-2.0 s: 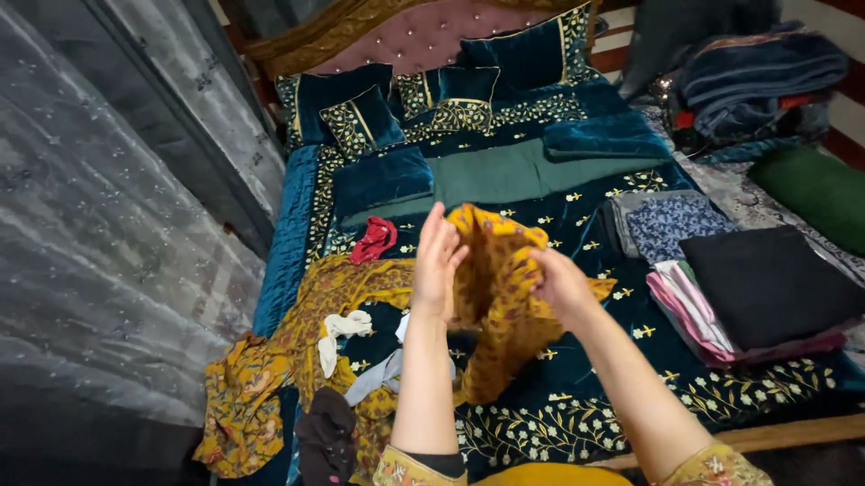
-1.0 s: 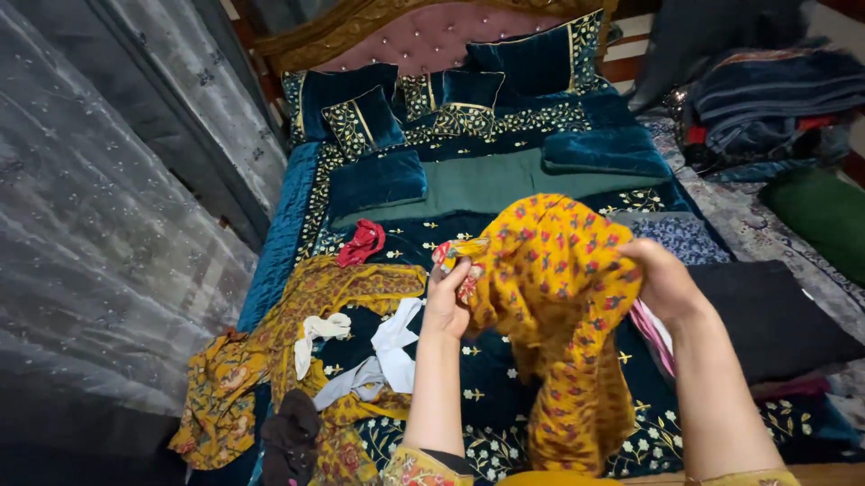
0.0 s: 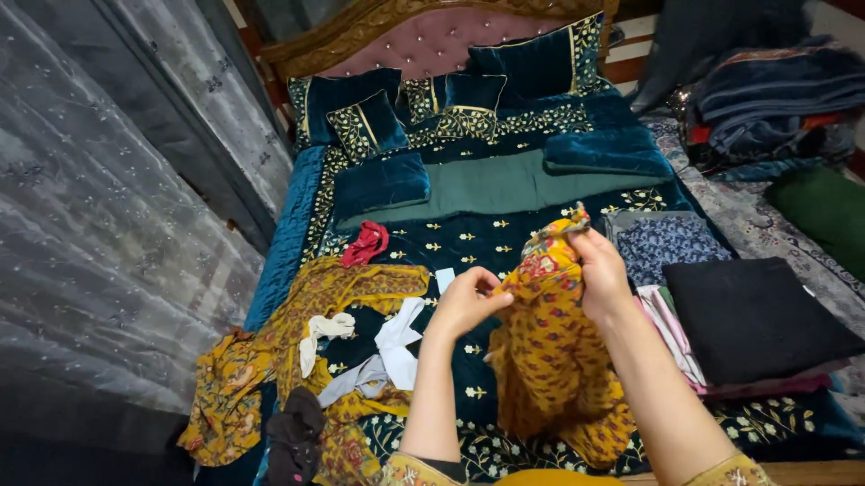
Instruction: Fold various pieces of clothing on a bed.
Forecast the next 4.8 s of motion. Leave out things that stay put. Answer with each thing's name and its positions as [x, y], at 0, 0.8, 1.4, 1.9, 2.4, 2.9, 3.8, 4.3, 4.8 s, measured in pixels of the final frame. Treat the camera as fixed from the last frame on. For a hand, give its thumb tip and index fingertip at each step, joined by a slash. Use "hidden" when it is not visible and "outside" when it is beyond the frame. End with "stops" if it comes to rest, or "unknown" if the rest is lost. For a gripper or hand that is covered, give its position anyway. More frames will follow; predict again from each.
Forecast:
mustard yellow patterned trousers: [554, 344] [546, 344] [549, 346] [548, 348] [545, 343] [551, 345] [537, 333] [547, 336] [515, 359]
left hand: [509, 300]/[495, 289] [499, 267]/[511, 274] [499, 269]/[507, 278] [497, 273]/[490, 269] [491, 271]/[493, 286] [510, 283]/[513, 286] [456, 258]/[471, 263] [499, 274]/[513, 274] [517, 279]/[522, 270]
right hand: [572, 231]/[555, 227] [568, 237]/[550, 226] [577, 237]/[557, 225] [578, 240]/[559, 230] [582, 237]/[561, 228] [581, 237]/[561, 228] [574, 235]/[561, 231] [575, 238]/[574, 221] [522, 288]/[528, 285]

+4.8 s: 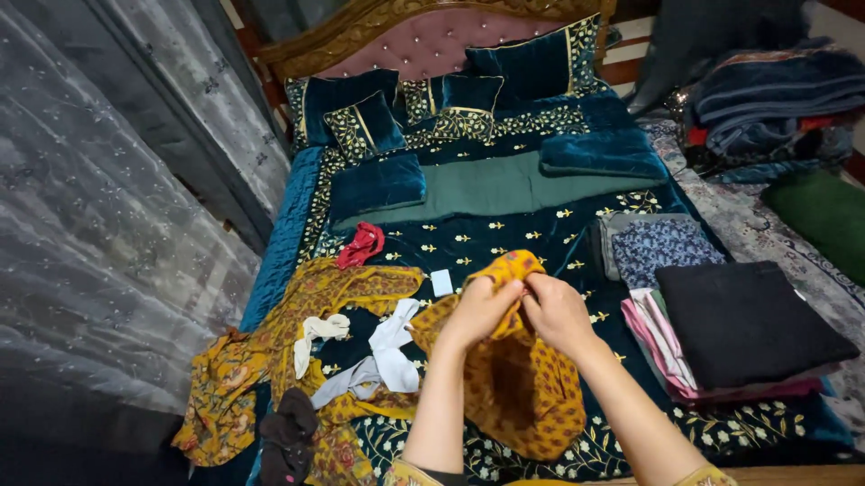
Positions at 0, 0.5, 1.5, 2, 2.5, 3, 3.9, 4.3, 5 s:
mustard yellow patterned trousers: [516, 364] [520, 374] [514, 376] [537, 377] [543, 371] [583, 325] [578, 325] [551, 347] [506, 359]
left hand: [518, 283]/[524, 274] [529, 303]/[526, 310] [522, 282]/[511, 298] [568, 317]/[563, 318] [574, 323]/[563, 337] [603, 366]/[583, 364] [616, 369]/[596, 374] [556, 296]/[559, 295] [510, 263]/[522, 271]
right hand: [524, 292]/[530, 289] [527, 277]/[519, 265] [517, 319]/[511, 297] [559, 278]/[544, 275] [566, 279]/[557, 277] [562, 287]/[557, 277] [560, 304]/[547, 287] [566, 313]/[549, 296] [501, 273]/[497, 237]

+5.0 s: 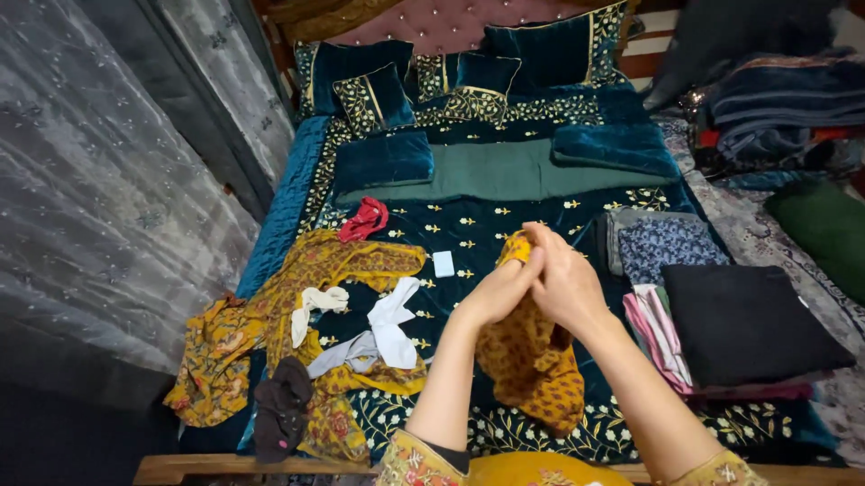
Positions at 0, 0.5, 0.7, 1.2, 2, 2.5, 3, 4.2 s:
mustard yellow patterned trousers: [527, 351] [533, 338] [540, 336] [564, 331] [558, 146] [549, 115] [551, 129] [622, 178]
left hand: [539, 252]/[546, 262] [502, 293]/[502, 283] [493, 312]/[474, 290] [503, 306]/[493, 294] [435, 2]/outside outside outside outside
right hand: [530, 262]/[530, 225] [547, 248]/[546, 228] [560, 240]/[557, 220] [607, 228]/[597, 206] [778, 1]/[749, 1] outside outside [666, 20]/[646, 11]

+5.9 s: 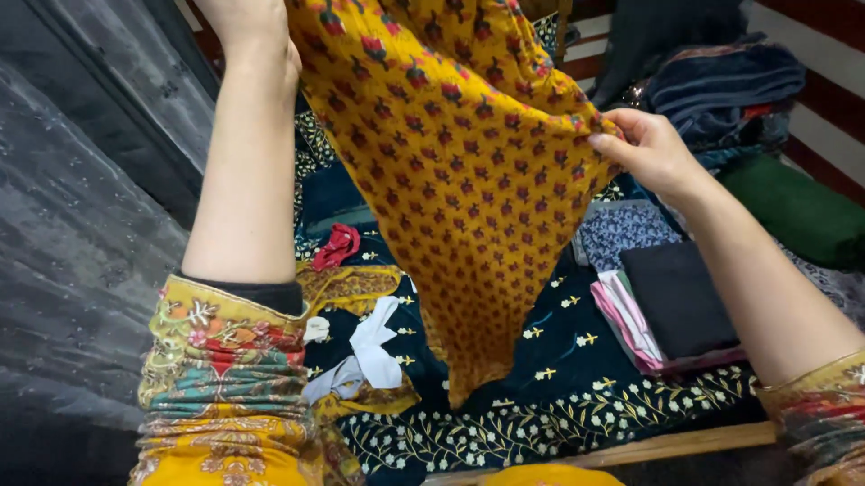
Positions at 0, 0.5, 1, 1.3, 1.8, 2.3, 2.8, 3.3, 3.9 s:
mustard yellow patterned trousers: [466, 182] [474, 158] [450, 106] [440, 153] [523, 393] [537, 430] [501, 326] [501, 326] [516, 328]
right hand: [593, 142]/[583, 130] [576, 140]/[573, 137] [554, 67]/[556, 63] [564, 181]/[565, 173] [615, 401]/[610, 398] outside/[642, 480] [583, 339]/[583, 329] [568, 400]/[570, 392] [562, 379]/[560, 379]

